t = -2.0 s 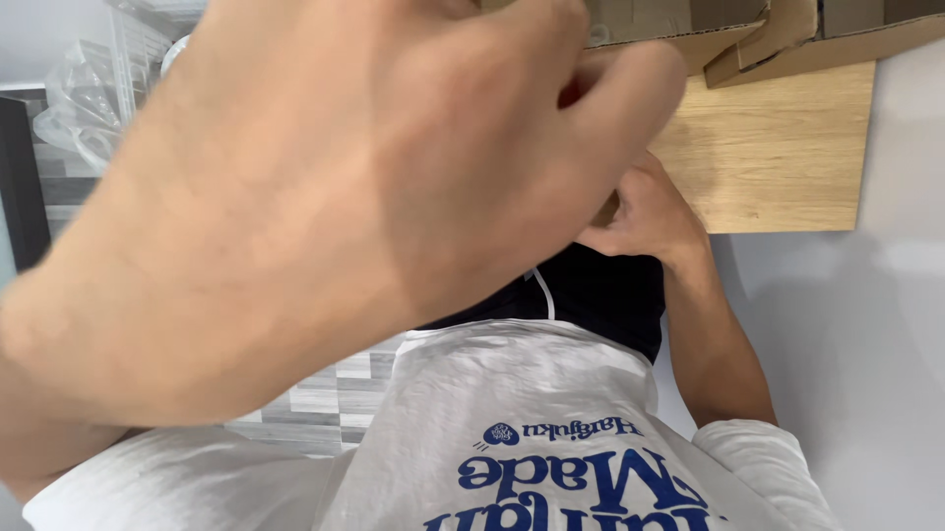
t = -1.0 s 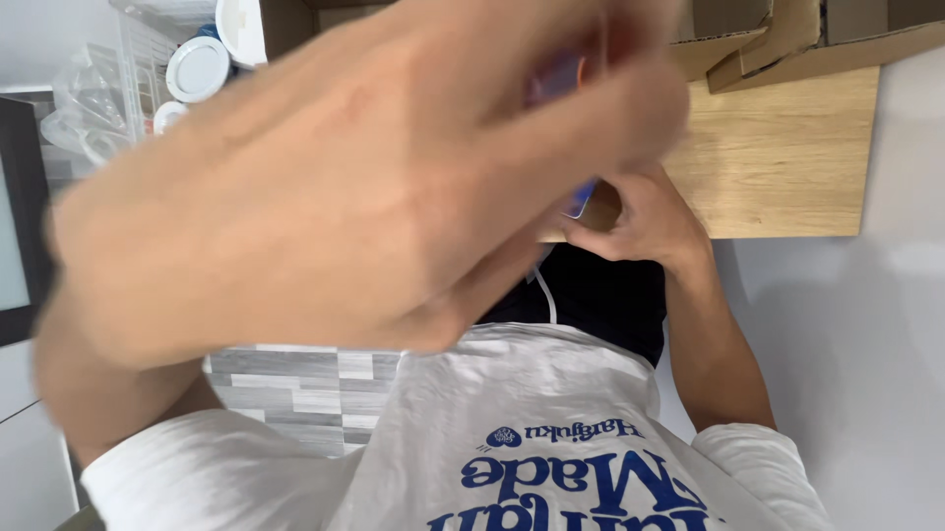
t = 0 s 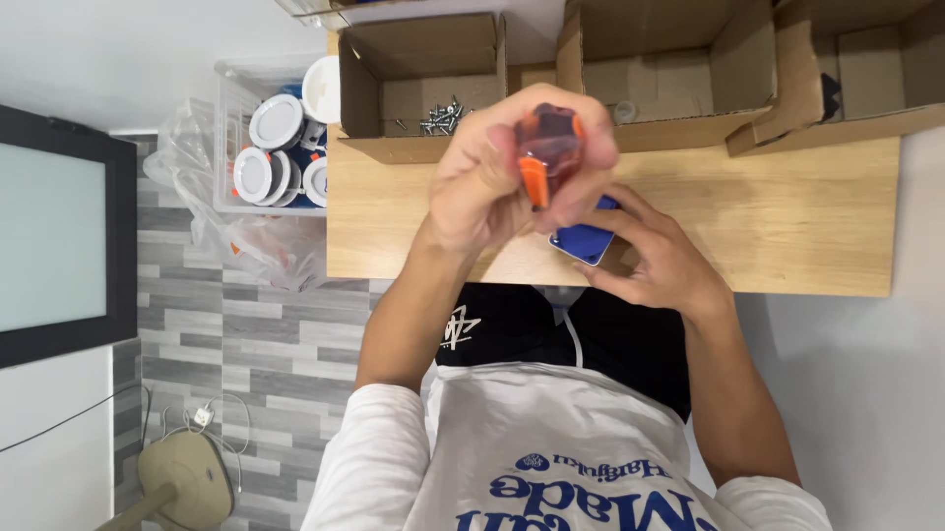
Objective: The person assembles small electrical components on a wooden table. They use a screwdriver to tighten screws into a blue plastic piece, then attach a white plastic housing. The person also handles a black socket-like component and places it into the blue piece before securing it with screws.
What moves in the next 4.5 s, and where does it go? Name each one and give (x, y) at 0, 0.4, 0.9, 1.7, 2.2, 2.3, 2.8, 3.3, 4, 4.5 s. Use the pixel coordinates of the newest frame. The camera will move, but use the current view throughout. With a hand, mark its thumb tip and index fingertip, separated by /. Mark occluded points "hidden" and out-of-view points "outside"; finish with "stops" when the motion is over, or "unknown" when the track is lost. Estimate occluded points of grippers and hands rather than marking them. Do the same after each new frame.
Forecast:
orange-handled screwdriver: (548, 155) (563, 149) (444, 181) (231, 52) (328, 7) (340, 4) (347, 8) (212, 79) (413, 195) (426, 207)
blue-lidded socket with white housing: (585, 236) (588, 228) (589, 223) (591, 224) (589, 223) (590, 224) (589, 226) (586, 220) stops
small silver screw: hidden hidden hidden hidden hidden hidden hidden (446, 42) (662, 216) (667, 238)
left hand: (508, 150)/(610, 156) (520, 139)/(630, 172) (460, 200)/(531, 182) (293, 76)/(36, 28) (353, 34)/outside (364, 34)/outside (367, 34)/outside (271, 85)/outside (434, 193)/(215, 187) (434, 215)/(258, 198)
right hand: (582, 272)/(574, 220) (584, 266)/(577, 218) (580, 267)/(576, 216) (586, 266)/(578, 214) (583, 267)/(577, 214) (587, 270)/(576, 213) (583, 266)/(573, 214) (579, 265)/(575, 207) (640, 224)/(654, 205) (656, 247)/(668, 241)

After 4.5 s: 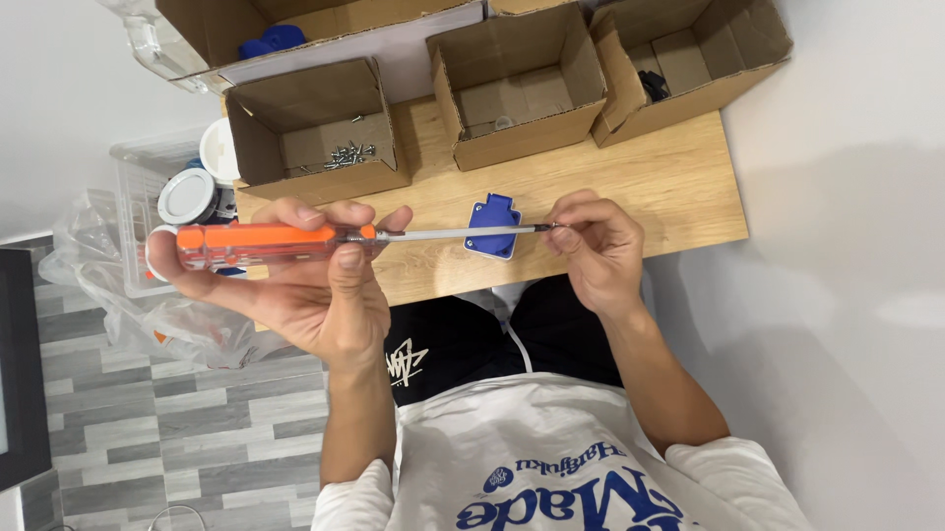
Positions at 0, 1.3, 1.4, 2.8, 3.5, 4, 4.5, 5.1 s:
orange-handled screwdriver: (340, 239) (358, 243) (362, 243) (626, 120) (553, 127) (536, 122) (548, 114) (539, 134)
small silver screw: (558, 226) (552, 227) (555, 227) (505, 200) (477, 209) (483, 214) (498, 217) (488, 216)
left hand: (348, 244)/(169, 259) (360, 249)/(215, 259) (368, 244)/(230, 255) (522, 269)/(513, 175) (533, 273)/(519, 206) (534, 272)/(515, 215) stops
right hand: (559, 238)/(566, 231) (550, 242)/(557, 243) (554, 239)/(563, 243) (602, 145)/(757, 32) (541, 158)/(589, 47) (537, 145)/(544, 106) (495, 117)/(576, 114) (552, 164)/(509, 104)

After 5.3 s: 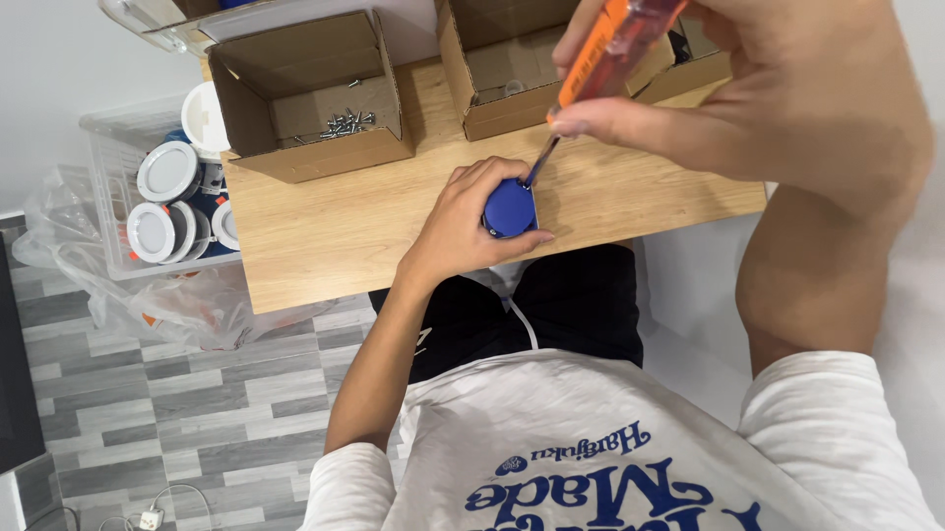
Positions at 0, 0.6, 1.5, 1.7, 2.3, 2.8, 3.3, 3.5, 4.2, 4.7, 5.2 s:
orange-handled screwdriver: (588, 81) (574, 78) (571, 94) (573, 92) (569, 90) (562, 98) (579, 98) (567, 105) (617, 116) (569, 111) (566, 117)
small silver screw: (526, 186) (528, 184) (534, 182) (535, 182) (532, 182) (526, 186) (520, 191) (502, 200) (492, 202) (475, 208) (499, 193)
right hand: (556, 141)/(597, 71) (473, 122)/(595, 69) (475, 97)/(547, 0) (472, 117)/(520, 11) (510, 123)/(593, 66) (493, 124)/(509, 19) (541, 146)/(563, 50) (496, 137)/(588, 78) (604, 123)/(627, 119) (549, 114)/(602, 84) (553, 162)/(532, 80)

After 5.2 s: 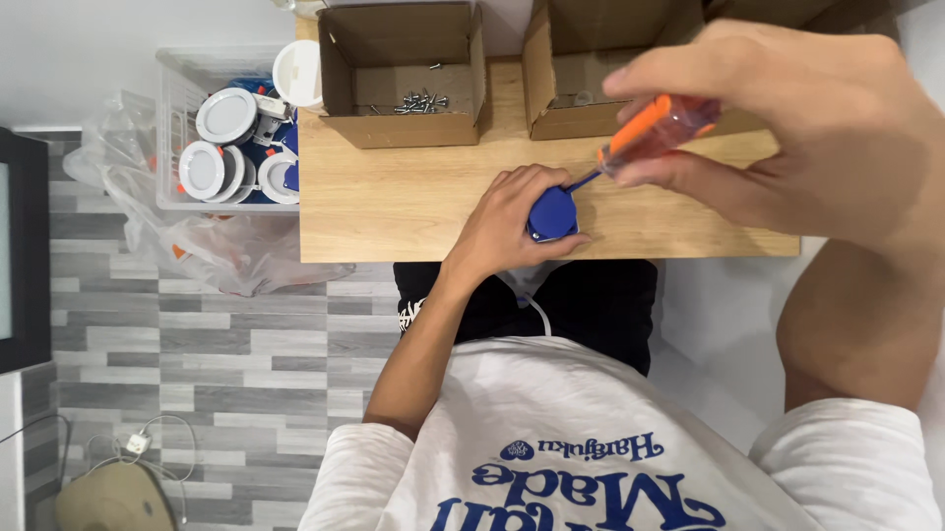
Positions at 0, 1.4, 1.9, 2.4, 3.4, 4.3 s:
orange-handled screwdriver: (642, 136) (630, 148) (639, 165) (667, 184) (634, 145) (542, 89)
small silver screw: (567, 190) (559, 150) (545, 157) (552, 186) (557, 168) (569, 186)
right hand: (621, 172)/(620, 98) (677, 136)/(632, 79) (681, 178)/(633, 165) (653, 193)/(677, 170) (631, 175)/(629, 146) (570, 124)/(573, 128)

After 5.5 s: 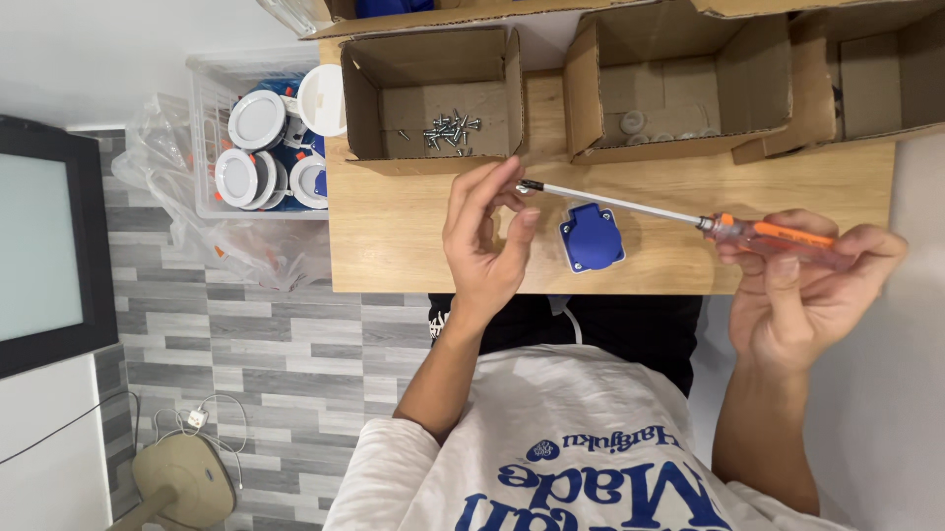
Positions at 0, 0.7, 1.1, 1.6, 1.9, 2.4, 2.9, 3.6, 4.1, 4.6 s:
orange-handled screwdriver: (716, 227) (712, 256) (668, 274) (728, 297) (755, 286) (818, 260) (788, 241) (783, 253) (752, 270) (756, 248)
blue-lidded socket with white housing: (592, 239) (592, 239) (592, 239) (592, 239) (586, 248) (596, 248) (596, 250) (595, 262) stops
small silver screw: (521, 189) (511, 212) (489, 220) (499, 254) (544, 255) (640, 255) (657, 254) (664, 251) (642, 246) (641, 246)
left hand: (535, 214)/(515, 172) (514, 228)/(524, 209) (493, 231)/(507, 222) (506, 266)/(520, 257) (587, 311)/(593, 245) (610, 282)/(625, 238) (625, 298)/(631, 240) (632, 307)/(632, 248) stops
right hand: (786, 258)/(842, 257) (778, 289)/(833, 284) (728, 315)/(764, 326) (806, 329)/(901, 306) unknown

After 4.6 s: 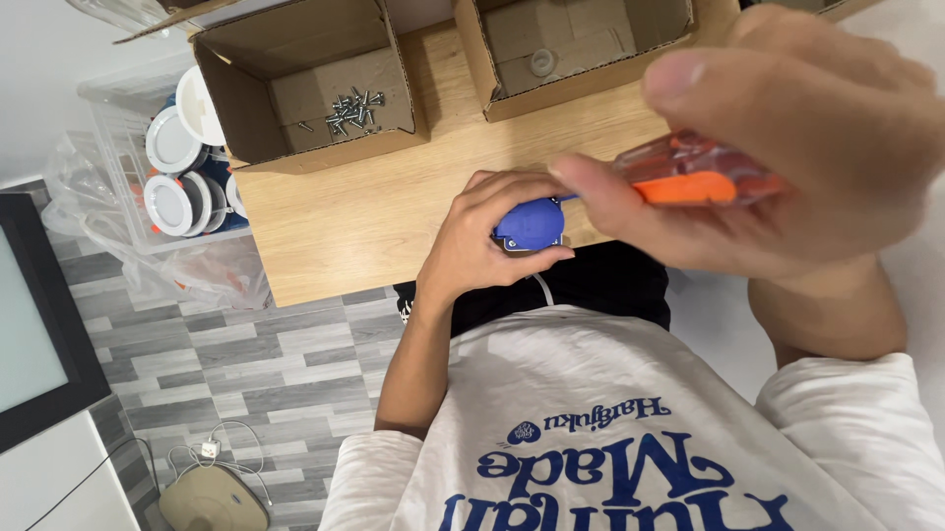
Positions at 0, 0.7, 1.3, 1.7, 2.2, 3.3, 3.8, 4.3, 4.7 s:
orange-handled screwdriver: (672, 177) (661, 211) (636, 205) (637, 180) (633, 198) (682, 242) (642, 236) (637, 239) (654, 233)
right hand: (632, 190)/(622, 177) (587, 221)/(616, 124) (697, 172)/(631, 182) (559, 222)/(608, 135) (681, 179)/(604, 161) (649, 243)/(606, 216) (550, 209)/(610, 174) (550, 214)/(619, 171) (616, 229)/(616, 187)

